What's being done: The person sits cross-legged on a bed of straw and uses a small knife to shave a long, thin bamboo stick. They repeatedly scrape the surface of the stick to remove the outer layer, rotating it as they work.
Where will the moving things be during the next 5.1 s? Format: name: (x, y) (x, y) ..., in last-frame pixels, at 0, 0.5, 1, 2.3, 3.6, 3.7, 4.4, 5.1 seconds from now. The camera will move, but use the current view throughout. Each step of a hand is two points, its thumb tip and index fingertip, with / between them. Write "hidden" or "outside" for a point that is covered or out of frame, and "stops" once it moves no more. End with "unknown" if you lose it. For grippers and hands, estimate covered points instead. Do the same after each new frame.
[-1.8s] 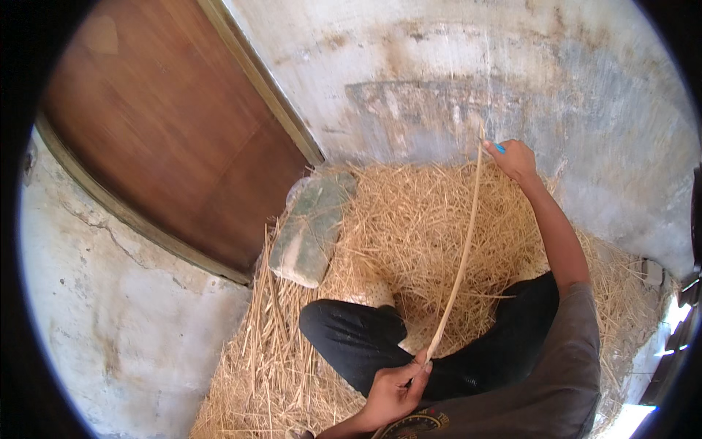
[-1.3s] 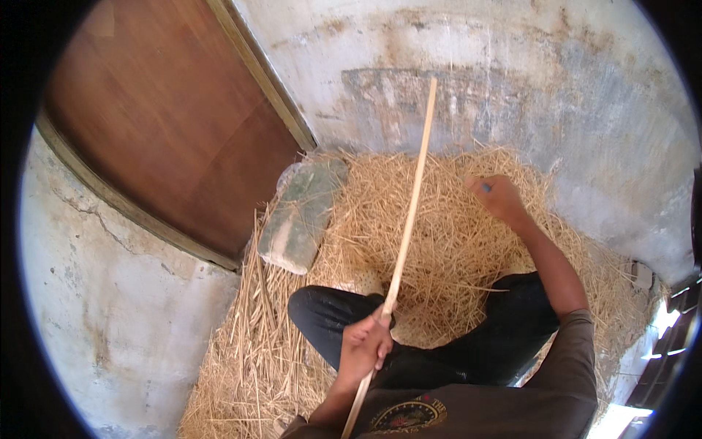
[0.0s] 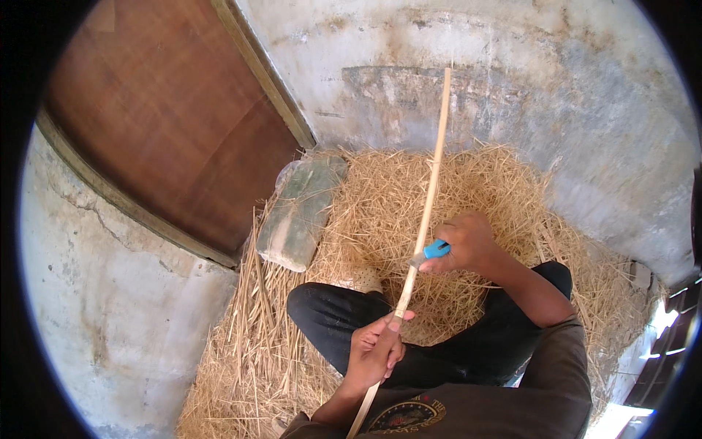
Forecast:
long thin bamboo stick: (420, 247) (442, 258) (407, 249) (411, 245) (463, 243) (464, 243) (452, 239) (477, 250)
small blue-handled knife: (435, 250) (485, 157) (499, 186) (427, 250) (512, 122) (512, 119) (516, 121) (519, 123)
left hand: (393, 320)/(412, 309) (411, 345)/(424, 332) (390, 314)/(402, 305) (399, 305)/(409, 291) (425, 341)/(437, 324) (426, 342)/(437, 324) (421, 324)/(432, 309) (434, 354)/(442, 335)
right hand: (422, 272)/(448, 246) (467, 153)/(487, 170) (481, 180)/(504, 199) (416, 261)/(440, 247) (494, 116)/(511, 132) (494, 115)/(512, 130) (506, 155)/(516, 176) (509, 115)/(525, 131)

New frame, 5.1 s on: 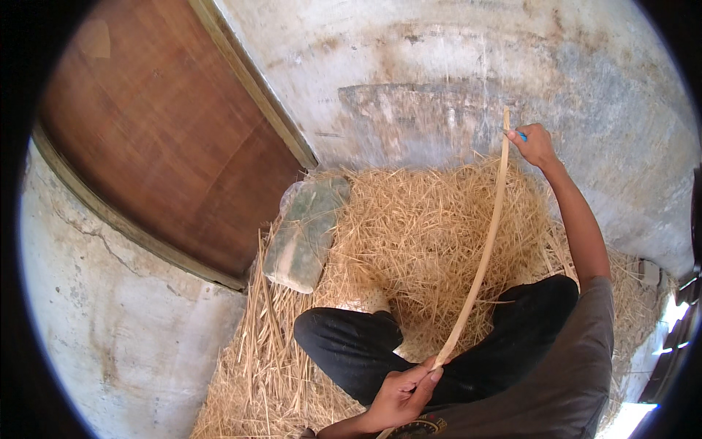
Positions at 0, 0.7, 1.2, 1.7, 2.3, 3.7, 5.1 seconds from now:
long thin bamboo stick: (480, 274) (472, 265) (411, 271) (420, 280) (426, 280) (428, 255) (438, 288)
small blue-handled knife: (521, 135) (539, 144) (432, 286) (448, 248) (451, 242) hidden (469, 196)
left hand: (438, 377)/(447, 359) (431, 361)/(438, 343) (399, 329)/(410, 315) (407, 345)/(416, 328) (409, 353)/(419, 337) (404, 344)/(411, 326) (418, 363)/(418, 339)
right hand: (511, 128)/(527, 142) (525, 134)/(520, 157) (420, 301)/(451, 281) (430, 270)/(460, 260) (440, 239)/(465, 236) (510, 171)/(532, 193) (450, 213)/(477, 217)

